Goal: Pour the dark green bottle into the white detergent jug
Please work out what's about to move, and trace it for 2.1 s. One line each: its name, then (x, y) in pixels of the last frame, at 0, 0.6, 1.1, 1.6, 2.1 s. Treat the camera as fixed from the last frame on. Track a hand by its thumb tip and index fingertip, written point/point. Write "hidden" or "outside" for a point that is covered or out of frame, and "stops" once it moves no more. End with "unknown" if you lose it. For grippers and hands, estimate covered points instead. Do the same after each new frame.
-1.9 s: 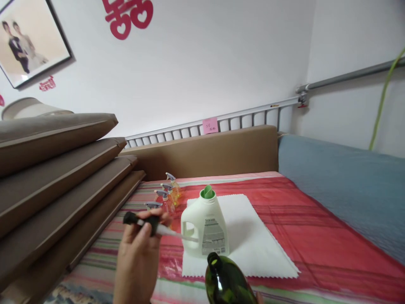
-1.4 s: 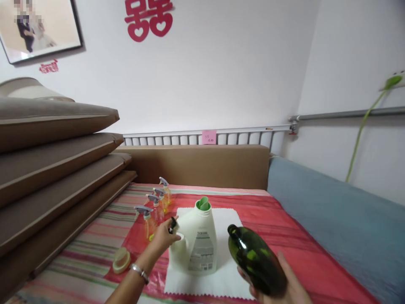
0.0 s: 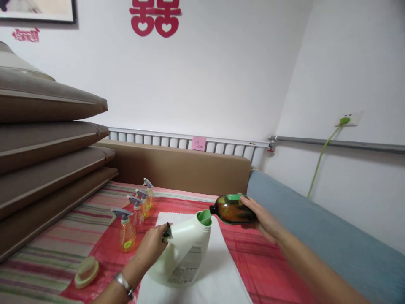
dark green bottle: (234, 209) (233, 205) (226, 201) (210, 198) (196, 198)
black pump dispenser head: (168, 231) (167, 232) (166, 234) (163, 234) (159, 235)
left hand: (164, 242)/(174, 227) (163, 242)/(173, 227) (161, 243)/(171, 227) (159, 245)/(169, 231) (156, 247)/(165, 231)
right hand: (241, 197)/(236, 194) (235, 192)/(234, 187) (225, 189)/(226, 180) (205, 196)/(206, 176) (192, 199)/(192, 176)

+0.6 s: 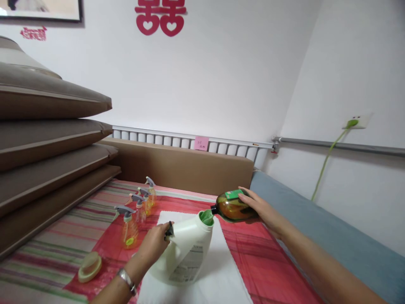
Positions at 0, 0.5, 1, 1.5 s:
dark green bottle: (236, 206) (230, 201) (213, 198) (200, 198)
black pump dispenser head: (170, 231) (168, 232) (165, 233) (161, 233)
left hand: (165, 240)/(175, 226) (164, 241)/(173, 226) (161, 243)/(171, 229) (158, 245)/(167, 230)
right hand: (239, 193)/(238, 188) (228, 189)/(229, 180) (209, 195)/(209, 176) (196, 198)/(196, 175)

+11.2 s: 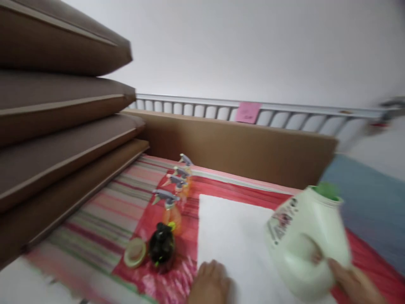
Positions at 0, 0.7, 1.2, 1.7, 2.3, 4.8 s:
dark green bottle: (162, 247) (162, 247) (162, 249) (222, 250) (233, 239) (233, 253)
black pump dispenser head: (163, 231) (163, 231) (162, 229) (234, 222) (257, 219) (261, 232)
left hand: outside/(228, 282) (137, 233)/(123, 213) (147, 229)/(143, 207) (228, 302)/(206, 220) (227, 261)/(211, 217) (227, 260)/(219, 229)

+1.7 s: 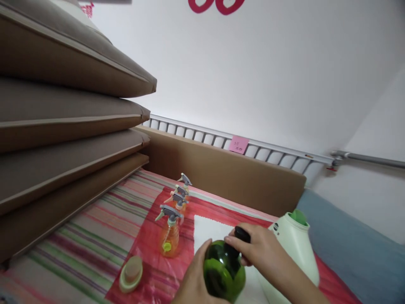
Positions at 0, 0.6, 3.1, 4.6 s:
dark green bottle: (223, 270) (232, 261) (230, 279) (204, 246)
black pump dispenser head: (239, 239) (255, 239) (258, 252) hidden
left hand: outside/(210, 239) (228, 282)/(216, 235) (228, 282)/(220, 250) (213, 264)/(192, 224)
right hand: (227, 234)/(235, 245) (236, 238)/(238, 236) (253, 254)/(257, 231) unknown

